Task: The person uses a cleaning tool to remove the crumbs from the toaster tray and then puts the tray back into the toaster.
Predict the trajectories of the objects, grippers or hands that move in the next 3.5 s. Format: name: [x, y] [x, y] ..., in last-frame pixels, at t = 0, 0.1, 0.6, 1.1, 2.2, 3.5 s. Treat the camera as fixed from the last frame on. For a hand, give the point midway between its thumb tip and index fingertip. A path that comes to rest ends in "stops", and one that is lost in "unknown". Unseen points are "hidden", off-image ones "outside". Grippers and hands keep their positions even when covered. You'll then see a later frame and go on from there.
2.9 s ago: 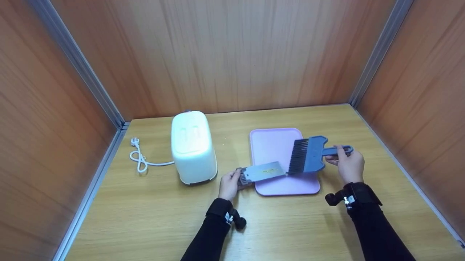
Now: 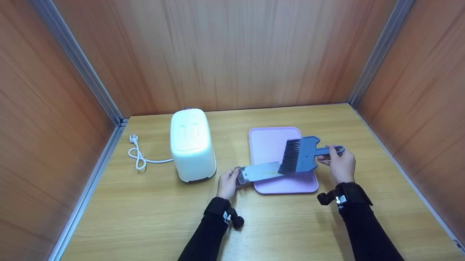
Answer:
blue hand brush: [307, 154] [307, 155] [311, 157] [316, 156] [273, 153] [301, 156]
right hand: [326, 146] [327, 146] [332, 149] [336, 148] [293, 145] [321, 149]

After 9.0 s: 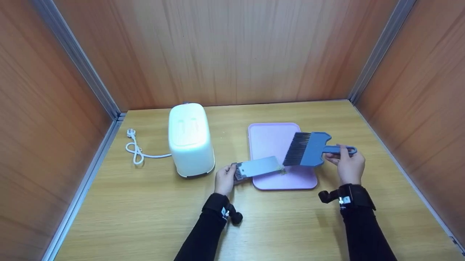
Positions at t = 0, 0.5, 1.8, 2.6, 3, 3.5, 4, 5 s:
blue hand brush: [315, 149] [302, 142] [308, 153] [306, 149] [297, 143] [294, 149] [300, 149] [305, 150]
right hand: [336, 145] [322, 140] [328, 147] [326, 144] [317, 138] [311, 141] [314, 139] [319, 140]

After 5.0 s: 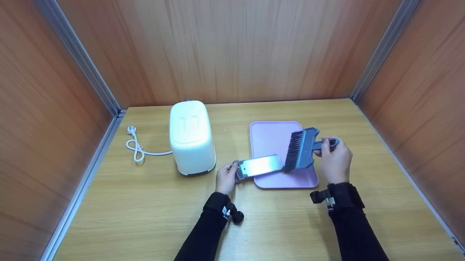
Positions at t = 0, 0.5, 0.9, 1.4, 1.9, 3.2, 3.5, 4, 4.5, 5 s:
blue hand brush: [307, 149] [310, 146] [287, 145] [272, 151] [283, 152] [301, 149] [303, 149] [303, 140] [293, 136] [297, 144]
metal toaster crumb tray: [259, 166] [260, 166] [257, 168] [246, 170] [254, 168] [258, 166] stops
right hand: [321, 139] [326, 138] [308, 135] [291, 141] [298, 141] [314, 141] [316, 141] [318, 133] [307, 130] [310, 136]

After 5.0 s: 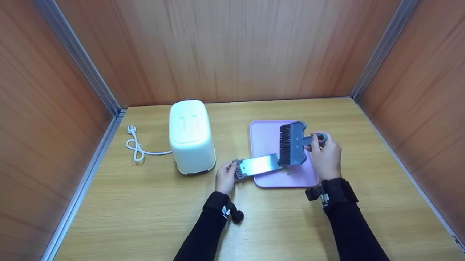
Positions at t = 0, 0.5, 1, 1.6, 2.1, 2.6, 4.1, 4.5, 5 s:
blue hand brush: [297, 143] [299, 147] [302, 147] [295, 134] [296, 139] [296, 146] [287, 139] [270, 146] [279, 149]
right hand: [309, 135] [311, 137] [314, 138] [310, 127] [309, 131] [307, 136] [306, 131] [288, 137] [295, 139]

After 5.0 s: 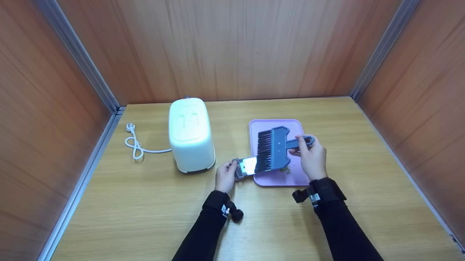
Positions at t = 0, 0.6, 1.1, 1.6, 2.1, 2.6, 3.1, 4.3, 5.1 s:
blue hand brush: [279, 148] [290, 147] [295, 145] [292, 146] [295, 147] [293, 135] [295, 140] [294, 146] [297, 145]
right hand: [295, 138] [304, 135] [307, 134] [304, 137] [307, 137] [311, 128] [314, 134] [304, 139] [308, 138]

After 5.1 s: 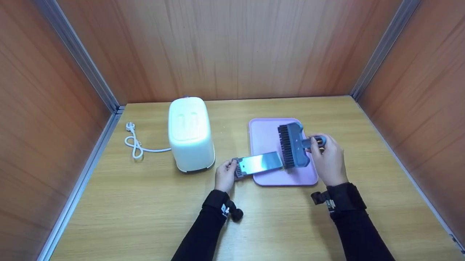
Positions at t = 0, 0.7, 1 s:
blue hand brush: [296, 145] [280, 145] [288, 145]
right hand: [308, 138] [293, 136] [299, 138]

